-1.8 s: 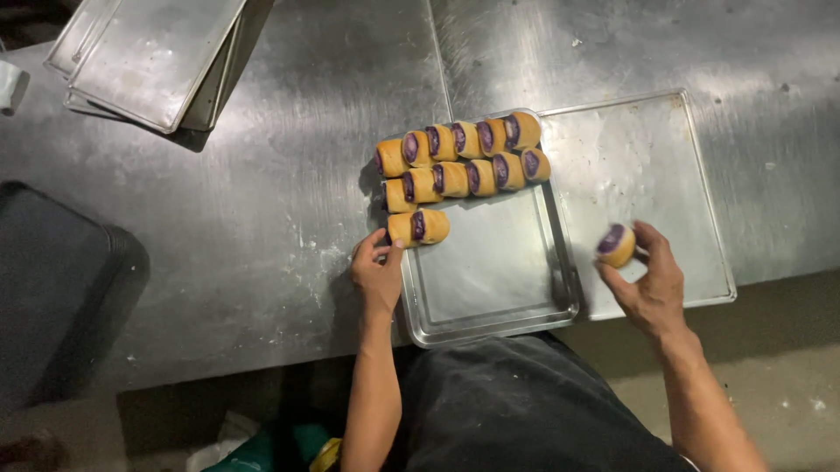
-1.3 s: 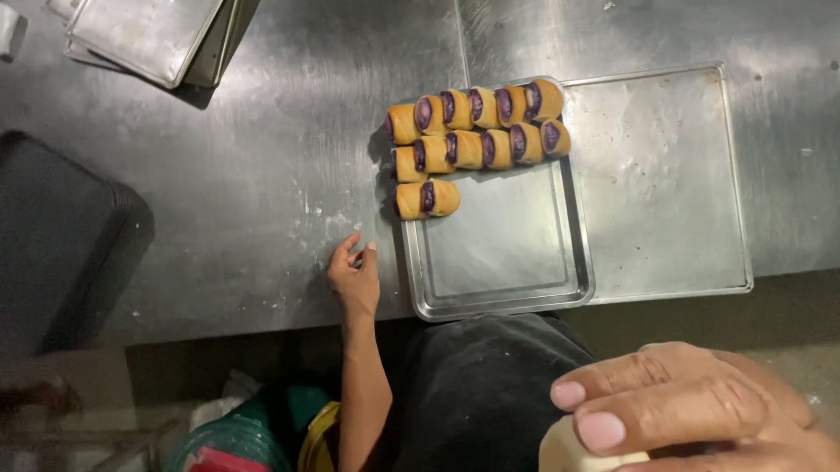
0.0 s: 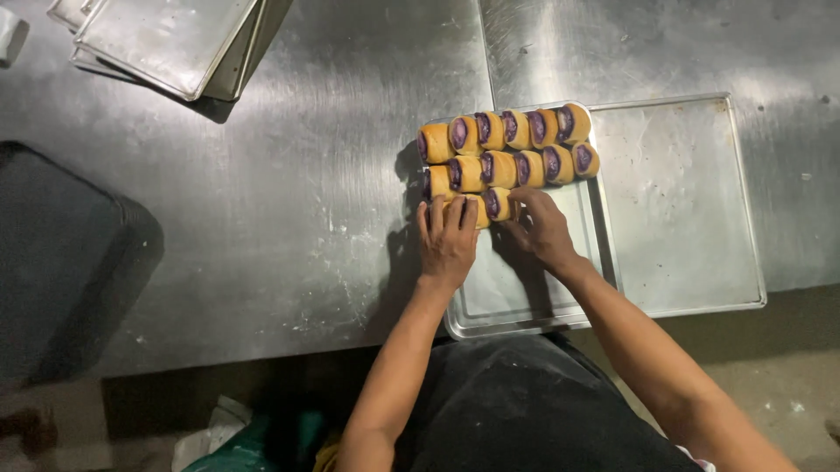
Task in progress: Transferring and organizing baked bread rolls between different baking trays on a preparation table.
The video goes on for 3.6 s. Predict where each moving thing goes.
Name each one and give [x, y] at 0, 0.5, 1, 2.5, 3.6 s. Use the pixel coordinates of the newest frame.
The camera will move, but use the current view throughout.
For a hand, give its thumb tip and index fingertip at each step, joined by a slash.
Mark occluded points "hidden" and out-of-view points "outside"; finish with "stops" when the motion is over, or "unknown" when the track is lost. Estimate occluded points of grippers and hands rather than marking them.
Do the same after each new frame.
purple-filled bread roll: [496, 203] [643, 415] [627, 444] [520, 192] [520, 192]
flat metal baking sheet: [675, 206] [675, 206] [675, 206] [675, 206] [688, 192]
left hand: [479, 232]/[474, 198] [432, 261]/[415, 241] [426, 268]/[411, 250] [488, 233]/[479, 202] [683, 270]/[677, 248]
right hand: [506, 221]/[514, 195] [724, 415]/[702, 396] [701, 457]/[724, 449] [531, 232]/[546, 212] [701, 279]/[696, 277]

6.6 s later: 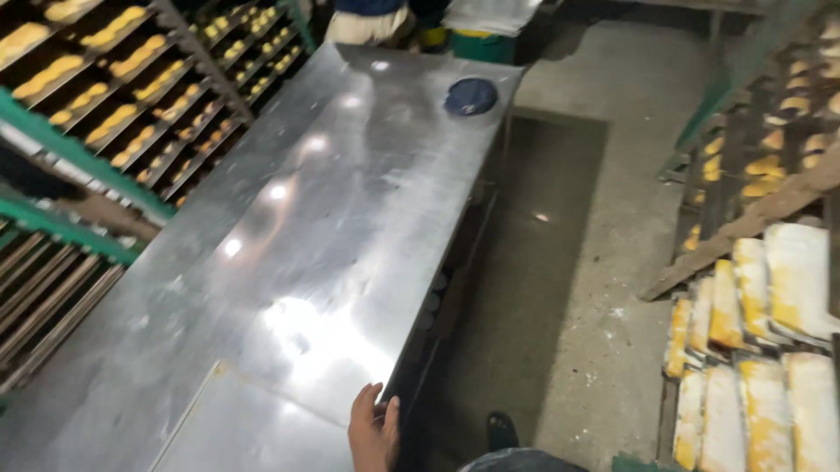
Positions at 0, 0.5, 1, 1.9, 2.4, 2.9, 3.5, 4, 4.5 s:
left hand: [393, 400]/[379, 386] outside/[356, 469] outside outside outside outside outside outside outside

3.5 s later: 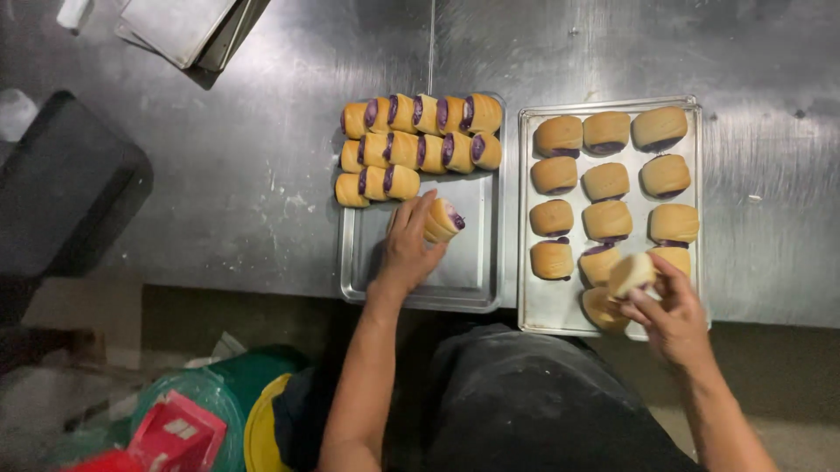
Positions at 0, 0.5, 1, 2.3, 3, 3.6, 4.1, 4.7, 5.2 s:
purple-filled bread roll: [442, 220] [423, 189] hidden [427, 181] stops
purple-filled bread roll: [631, 275] [476, 205] [448, 190] [454, 182] stops
large purple-filled bread roll: [604, 308] [604, 308] [604, 308] [488, 194] [475, 179] [483, 179] stops
purple-filled bread roll: [551, 260] [551, 260] [551, 260] [551, 260] [551, 260] [551, 260] [568, 254] [417, 246] [363, 218]
purple-filled bread roll: [601, 264] [601, 264] [601, 264] [601, 264] [601, 264] [602, 250] [606, 248] [604, 255] [379, 217]
left hand: [442, 238]/[431, 192] [406, 194]/[420, 174] [435, 213]/[441, 177] [414, 241]/[405, 218] [392, 248]/[382, 227] [527, 263]/[531, 236] [573, 261]/[550, 230] [424, 256]/[406, 246] [364, 231]/[347, 214]
right hand: [637, 294]/[649, 258] [472, 210]/[481, 189] [503, 228]/[522, 210] [490, 217]/[500, 170] [471, 206]/[471, 169] [579, 266]/[620, 247] [602, 269]/[626, 238] [582, 272]/[609, 244] [382, 238]/[376, 203]

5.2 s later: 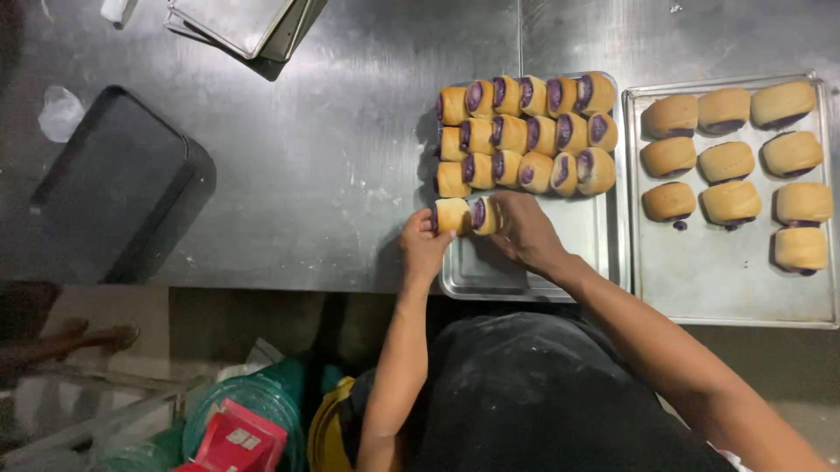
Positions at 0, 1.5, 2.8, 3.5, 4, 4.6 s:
purple-filled bread roll: [668, 202] [668, 202] [530, 237] [517, 221] stops
purple-filled bread roll: [799, 249] [806, 233] [575, 239] [543, 219] [556, 224] [556, 224]
purple-filled bread roll: [726, 161] [726, 161] [726, 161] [726, 161] [726, 161] [735, 215]
purple-filled bread roll: [730, 202] [730, 202] [730, 202] [730, 202] [736, 203] [732, 253]
left hand: [454, 230]/[433, 212] [600, 235]/[584, 208] [540, 257]/[530, 215] [521, 252]/[518, 202] [651, 232]/[647, 189] [726, 201]/[742, 169]
right hand: [495, 237]/[496, 200] [775, 241]/[837, 236] [580, 262]/[590, 222] [565, 247]/[569, 216] [719, 219]/[774, 192] [729, 264]/[779, 241]

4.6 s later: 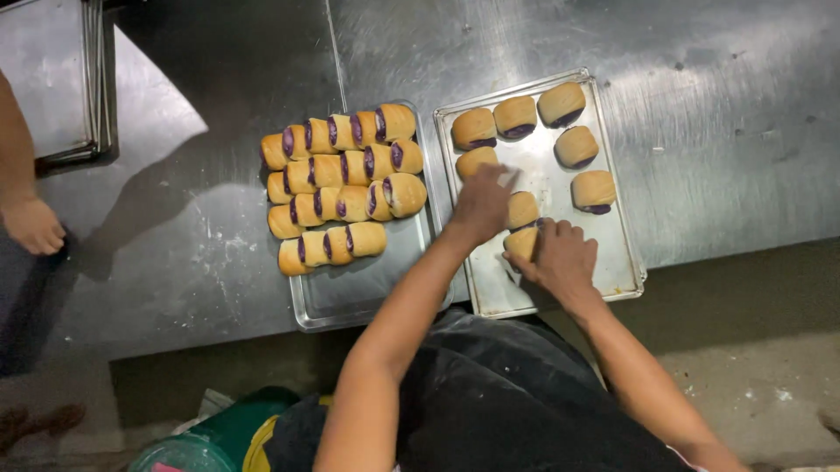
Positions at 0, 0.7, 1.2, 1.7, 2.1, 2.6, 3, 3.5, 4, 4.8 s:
purple-filled bread roll: [520, 210] [479, 227] [392, 247] stops
purple-filled bread roll: [522, 244] [540, 252] [418, 244] stops
purple-filled bread roll: [592, 190] [592, 190] [592, 190] [592, 190] [592, 190] [592, 190] [592, 190] [592, 190] [592, 190] [460, 268]
left hand: [506, 198]/[510, 169] [464, 249]/[470, 210] [385, 255]/[391, 236] [373, 275]/[364, 250] [404, 281]/[394, 270] [396, 285]/[391, 278] [360, 213]/[357, 208] [382, 204]/[380, 200] [391, 214]/[386, 201] [471, 290]/[455, 241]
right hand: [510, 255]/[550, 228] [527, 265]/[550, 236] [431, 262]/[419, 225] [495, 239]/[494, 216] [538, 249]/[539, 243] [397, 212]/[390, 201] [401, 216]/[382, 197] [413, 219]/[383, 197] [505, 195]/[517, 179] [539, 169]/[567, 139]

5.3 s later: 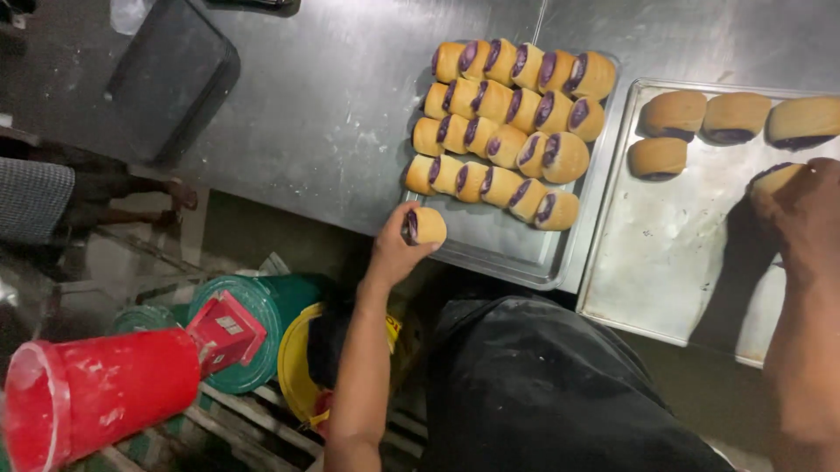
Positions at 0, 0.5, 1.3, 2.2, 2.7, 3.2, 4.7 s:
purple-filled bread roll: [423, 227] [415, 222] [406, 222] stops
purple-filled bread roll: [777, 187] [475, 242] [454, 243] [454, 243] [454, 243] [454, 243] hidden
purple-filled bread roll: [656, 157] [656, 157] [656, 157] [656, 157] [656, 157] [656, 157] [674, 213]
left hand: [436, 245]/[415, 205] [407, 240]/[401, 201] [401, 203]/[410, 174] [468, 225]/[485, 182] [475, 218]/[494, 185] [508, 187]/[519, 160] [597, 144]/[602, 115]
right hand: [751, 202]/[799, 179] [456, 255]/[469, 212] [429, 206]/[429, 170] [518, 245]/[533, 194] [523, 239]/[529, 190] [549, 180]/[558, 146] [655, 237]/[712, 192]

